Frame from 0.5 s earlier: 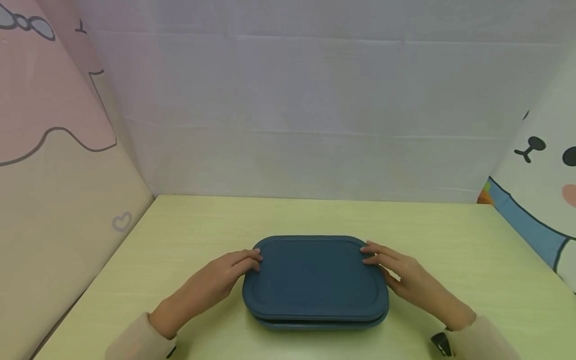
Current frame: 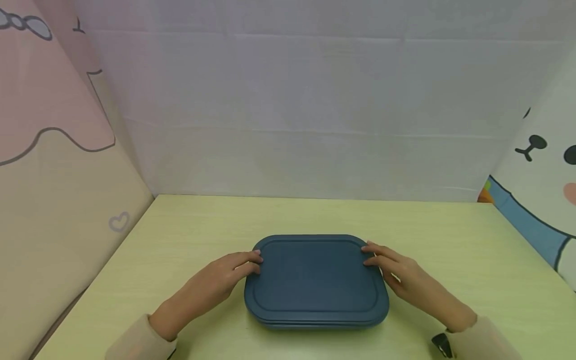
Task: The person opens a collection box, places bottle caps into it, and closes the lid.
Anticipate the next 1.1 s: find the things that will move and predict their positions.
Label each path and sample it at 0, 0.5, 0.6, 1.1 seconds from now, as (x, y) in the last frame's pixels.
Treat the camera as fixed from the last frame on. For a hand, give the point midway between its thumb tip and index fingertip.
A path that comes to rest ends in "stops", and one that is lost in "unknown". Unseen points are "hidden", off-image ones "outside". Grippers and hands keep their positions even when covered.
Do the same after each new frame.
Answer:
left hand: (250, 273) (261, 261) (265, 258) unknown
right hand: (372, 266) (360, 256) (359, 253) unknown

